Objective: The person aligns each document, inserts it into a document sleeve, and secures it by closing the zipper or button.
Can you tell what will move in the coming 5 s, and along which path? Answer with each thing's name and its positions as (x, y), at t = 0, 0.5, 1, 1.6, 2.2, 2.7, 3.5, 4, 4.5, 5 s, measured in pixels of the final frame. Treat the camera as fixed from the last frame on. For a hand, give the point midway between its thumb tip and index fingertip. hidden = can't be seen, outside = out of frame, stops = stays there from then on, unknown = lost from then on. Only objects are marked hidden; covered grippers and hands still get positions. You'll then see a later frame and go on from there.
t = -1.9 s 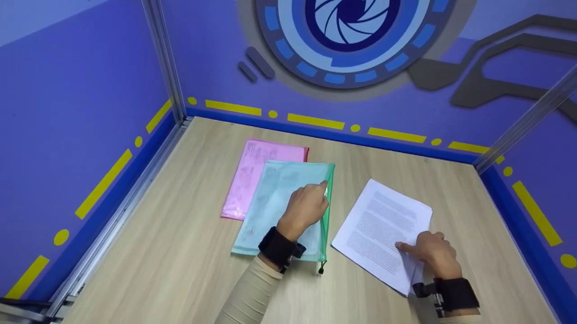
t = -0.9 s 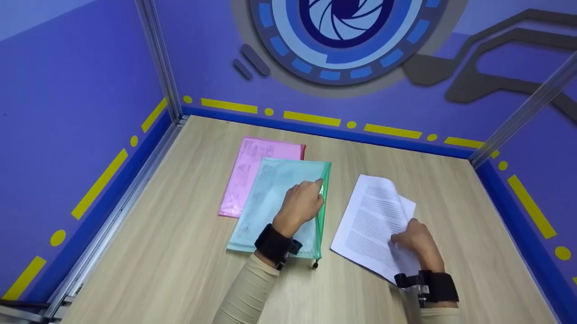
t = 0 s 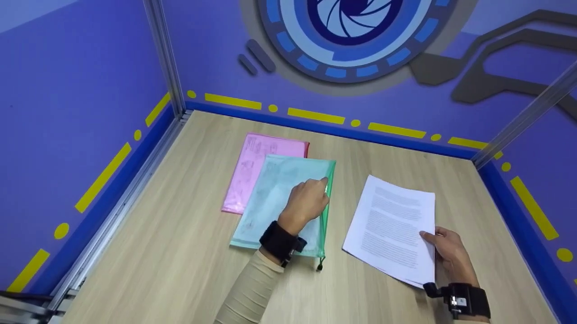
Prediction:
stack of white printed papers: (393, 229) (392, 233) (394, 225) (390, 216) (364, 219) (359, 220) (339, 217) (321, 214) (315, 211) (307, 211)
green zippered document sleeve: (285, 205) (283, 205) (284, 204) (284, 205) (286, 205) (286, 206) (294, 207) (296, 210) (294, 210) (302, 213)
left hand: (328, 192) (327, 194) (326, 196) (332, 194) (334, 194) (334, 197) (341, 205) (344, 203) (344, 201) (352, 199)
right hand: (424, 235) (424, 238) (425, 232) (420, 226) (394, 228) (390, 229) (371, 223) (355, 217) (350, 213) (342, 208)

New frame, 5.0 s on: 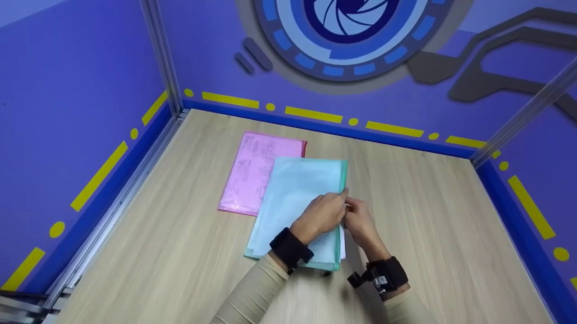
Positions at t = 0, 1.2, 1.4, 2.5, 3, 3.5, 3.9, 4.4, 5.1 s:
stack of white printed papers: (304, 210) (334, 198) (345, 205) hidden hidden hidden hidden hidden hidden
green zippered document sleeve: (298, 212) (320, 196) (338, 205) (390, 225) (390, 218) (399, 215) (399, 214) (397, 211) (393, 209)
left hand: (349, 198) (344, 171) (351, 178) (342, 176) (353, 190) (353, 194) (351, 193) (354, 188) (352, 185)
right hand: (338, 207) (357, 198) (368, 199) (415, 203) (404, 196) (348, 194) (345, 189) (356, 184) (363, 184)

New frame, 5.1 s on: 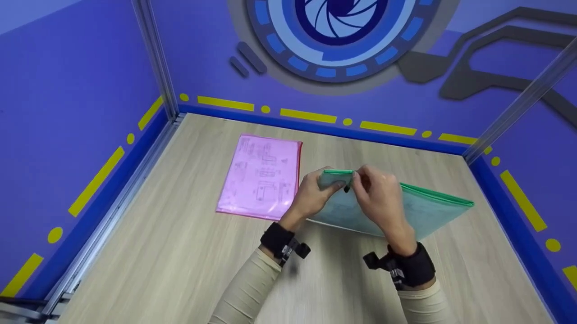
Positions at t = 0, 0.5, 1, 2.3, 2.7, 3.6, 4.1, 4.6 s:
green zippered document sleeve: (388, 204) (385, 202) (381, 201) (375, 200) (373, 198) stops
left hand: (347, 183) (344, 181) (342, 180) (338, 178) stops
right hand: (357, 181) (363, 180) (369, 178) (389, 182) (396, 182) (408, 182) (416, 184) (422, 184)

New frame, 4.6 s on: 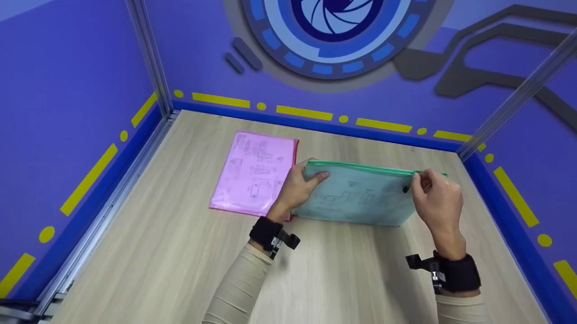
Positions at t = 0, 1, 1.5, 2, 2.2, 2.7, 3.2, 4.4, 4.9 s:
right hand: (418, 181) (422, 183) (422, 184) (424, 181) (424, 178) (421, 179) (423, 181) (424, 179) (430, 179)

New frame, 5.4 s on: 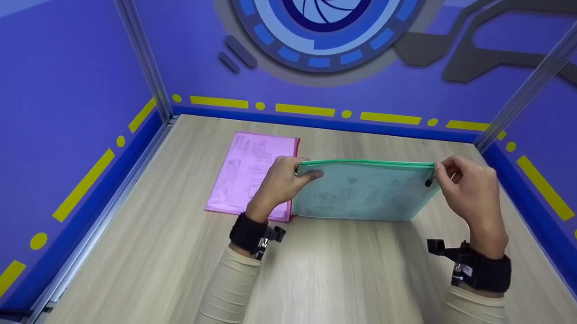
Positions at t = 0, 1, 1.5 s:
right hand: (440, 171) (461, 168) unknown

